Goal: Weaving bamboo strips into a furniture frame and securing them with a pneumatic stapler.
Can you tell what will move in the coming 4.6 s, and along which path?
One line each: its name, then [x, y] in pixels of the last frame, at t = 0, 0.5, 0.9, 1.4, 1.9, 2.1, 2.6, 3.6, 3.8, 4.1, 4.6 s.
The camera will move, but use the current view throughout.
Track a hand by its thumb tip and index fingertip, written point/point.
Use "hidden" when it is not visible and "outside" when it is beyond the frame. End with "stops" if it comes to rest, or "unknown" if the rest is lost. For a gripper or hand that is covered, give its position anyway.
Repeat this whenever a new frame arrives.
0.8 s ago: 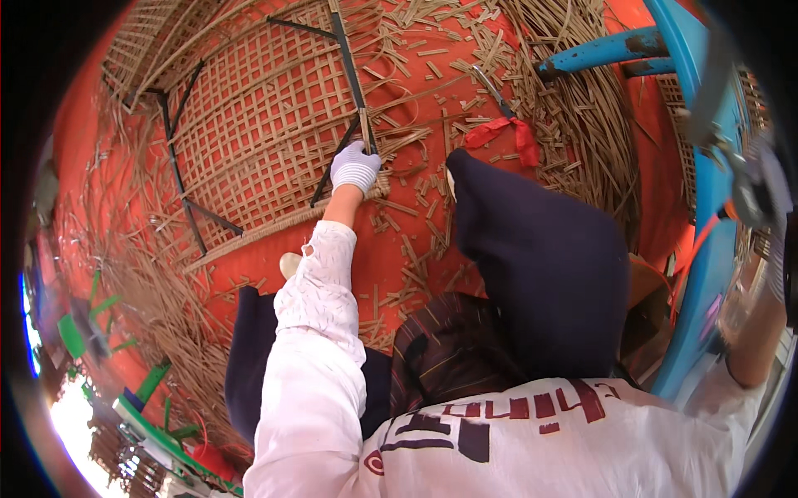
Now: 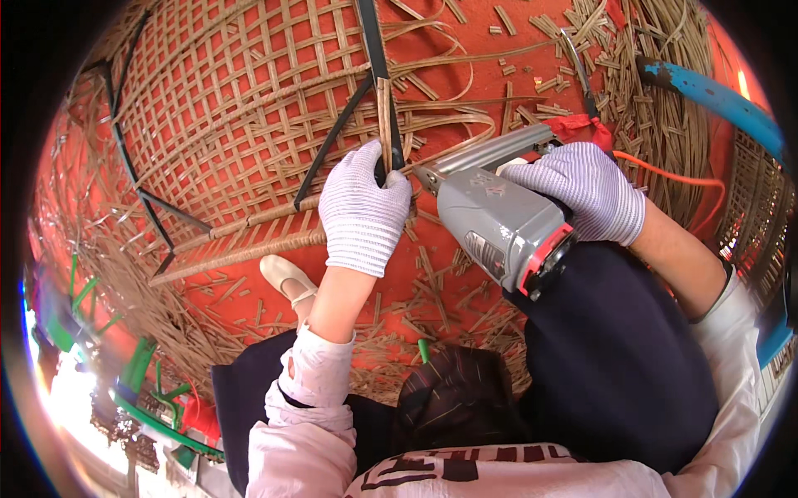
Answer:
gray pneumatic stapler: [505, 212] [487, 215] [486, 214] [485, 214] [477, 217] [474, 218] [468, 212] hidden [782, 338] [765, 346] [757, 355]
left hand: [391, 173]/[382, 148] [391, 175]/[381, 151] [390, 174]/[379, 149] [391, 176]/[377, 149] [382, 180]/[373, 149] [369, 189]/[361, 165] [359, 180]/[364, 165] [422, 259]/[413, 244] [399, 266]/[396, 250] [396, 286]/[390, 270] outside
right hand: [539, 217]/[509, 172] [522, 220]/[487, 177] [517, 222]/[486, 175] [511, 224]/[485, 175] [504, 229]/[489, 187] [502, 228]/[478, 180] [496, 220]/[482, 188] unknown

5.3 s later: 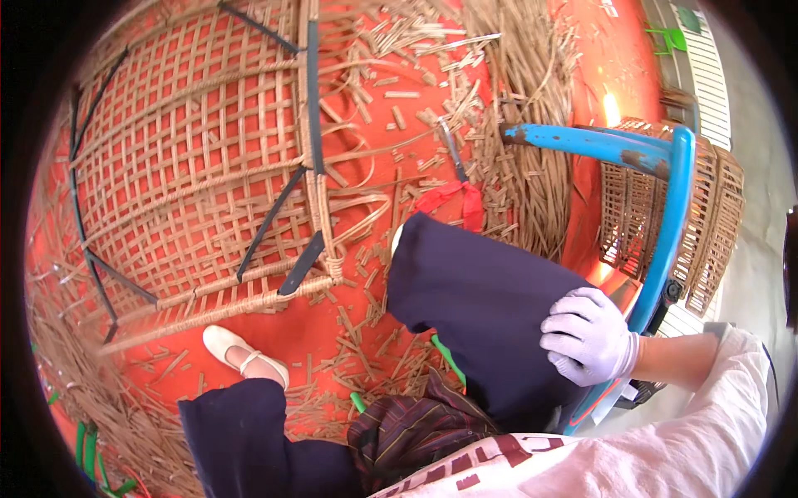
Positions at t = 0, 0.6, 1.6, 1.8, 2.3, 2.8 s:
left hand: outside outside/[244, 486] [352, 464]/[340, 456] [373, 464]/[362, 455] [380, 449]/[366, 437] [349, 427]/[343, 419]
right hand: [556, 353]/[550, 343] [583, 412]/[587, 403] [657, 341]/[662, 354] [654, 346]/[659, 355] [660, 350]/[661, 357] [661, 350]/[674, 361]

